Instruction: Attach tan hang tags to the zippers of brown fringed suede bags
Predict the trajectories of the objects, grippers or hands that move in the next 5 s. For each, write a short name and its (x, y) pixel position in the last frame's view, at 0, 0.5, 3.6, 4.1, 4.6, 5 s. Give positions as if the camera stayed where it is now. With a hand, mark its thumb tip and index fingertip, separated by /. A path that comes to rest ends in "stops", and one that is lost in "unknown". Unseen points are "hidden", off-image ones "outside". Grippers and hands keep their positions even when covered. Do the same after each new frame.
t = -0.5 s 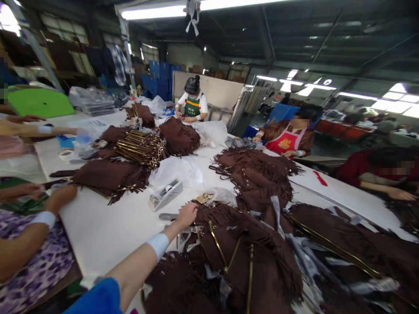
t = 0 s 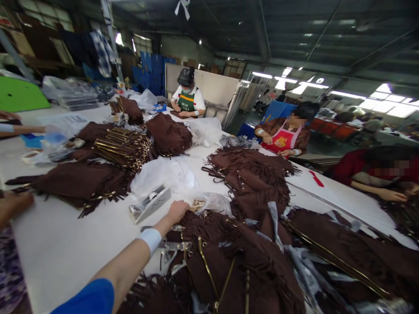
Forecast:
brown fringed suede bag: (272, 277) (272, 277) (272, 277) outside outside outside
brown fringed suede bag: (164, 298) (164, 298) outside outside stops
tan hang tag with string: (196, 206) outside hidden hidden hidden hidden
left hand: (187, 207)/(188, 212) outside unknown

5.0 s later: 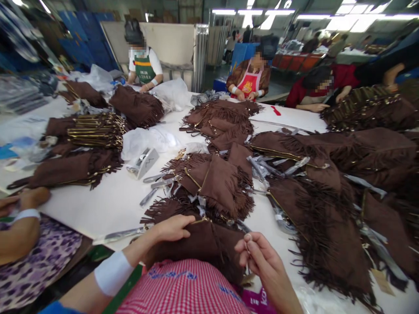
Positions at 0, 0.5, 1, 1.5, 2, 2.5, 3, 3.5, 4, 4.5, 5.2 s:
brown fringed suede bag: (196, 244) (178, 228) (184, 229) (187, 228) (185, 230) (194, 235) (198, 239) (196, 243) (191, 239) (201, 244) (186, 239)
tan hang tag with string: hidden (227, 248) (233, 252) (235, 263) hidden hidden hidden hidden hidden hidden hidden
left hand: (186, 240)/(192, 235) (214, 228)/(213, 227) (238, 240)/(234, 244) (222, 222)/(222, 225) (225, 240)/(221, 250) (217, 220)/(212, 220) (208, 237)/(208, 241) (202, 244)/(204, 247) (226, 238)/(234, 234) (215, 244)/(212, 233) (149, 236)/(153, 230)
right hand: (247, 241)/(242, 243) (242, 228)/(242, 234) (236, 228)/(234, 232) (242, 233)/(239, 241) (244, 236)/(242, 242) (228, 242)/(228, 253) (234, 237)/(231, 245) (217, 257)/(212, 262) unknown

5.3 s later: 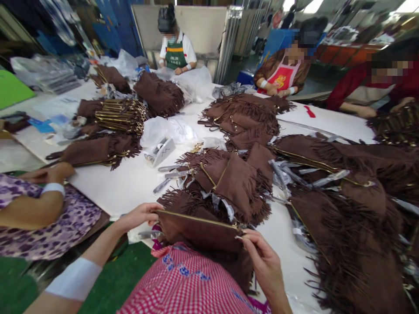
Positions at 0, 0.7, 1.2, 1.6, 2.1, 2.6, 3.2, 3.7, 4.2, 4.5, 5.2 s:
left hand: (158, 220)/(163, 215) (149, 220)/(157, 209) (212, 242)/(225, 219) (220, 234)/(223, 234) (225, 236)/(224, 237) (224, 238)/(225, 238) (227, 239)/(225, 246) (237, 235)/(237, 243) (237, 240)/(242, 244) (236, 239)/(240, 246) (235, 235)/(233, 239)
right hand: (242, 239)/(239, 242) (244, 249)/(242, 246) (231, 245)/(227, 252) (244, 239)/(239, 242) (235, 242)/(230, 244) (233, 240)/(228, 241) (230, 245)/(226, 247) (237, 240)/(231, 237) (242, 236)/(238, 234) (242, 237)/(239, 235) (236, 263)/(232, 245)

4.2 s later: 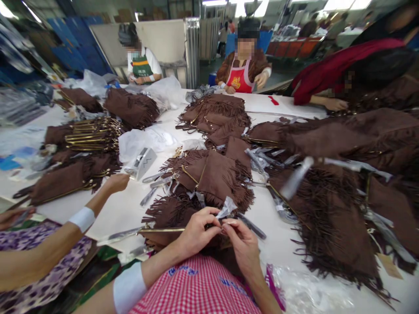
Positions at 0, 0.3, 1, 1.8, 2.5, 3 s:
tan hang tag with string: hidden hidden (220, 259) (218, 240) (216, 227) (214, 233)
left hand: (220, 230)/(225, 232) (219, 229)/(223, 234) (216, 226)/(215, 230) (207, 215)/(204, 217) (210, 223)/(213, 221) (209, 220)/(214, 222)
right hand: (225, 225)/(222, 224) (225, 226)/(223, 226) (223, 251)/(218, 236) (213, 248)/(207, 239) (219, 229)/(214, 236) (209, 254)/(218, 214)

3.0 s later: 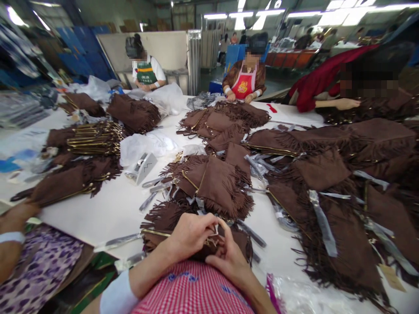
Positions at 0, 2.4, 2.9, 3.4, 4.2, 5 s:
brown fringed suede bag: (183, 244) (78, 232) (87, 211) (94, 212) stops
brown fringed suede bag: hidden (168, 245) (168, 245) (168, 245) (201, 242) (201, 253)
left hand: (208, 227)/(213, 228) (88, 213)/(94, 207) (91, 215)/(89, 210) (166, 241)/(175, 222) (186, 219)/(189, 218) (172, 234)/(176, 232)

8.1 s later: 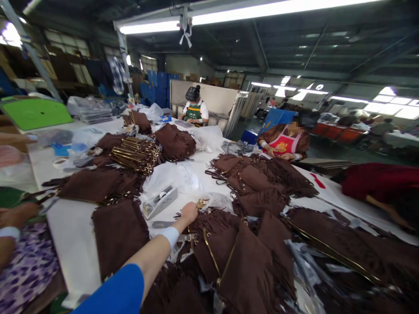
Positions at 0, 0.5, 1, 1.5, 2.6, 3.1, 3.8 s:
tan hang tag with string: (202, 204) (201, 204) (226, 290) outside outside outside outside
left hand: (200, 211)/(197, 208) (196, 205)/(194, 203) (220, 290)/(209, 292) outside outside outside outside

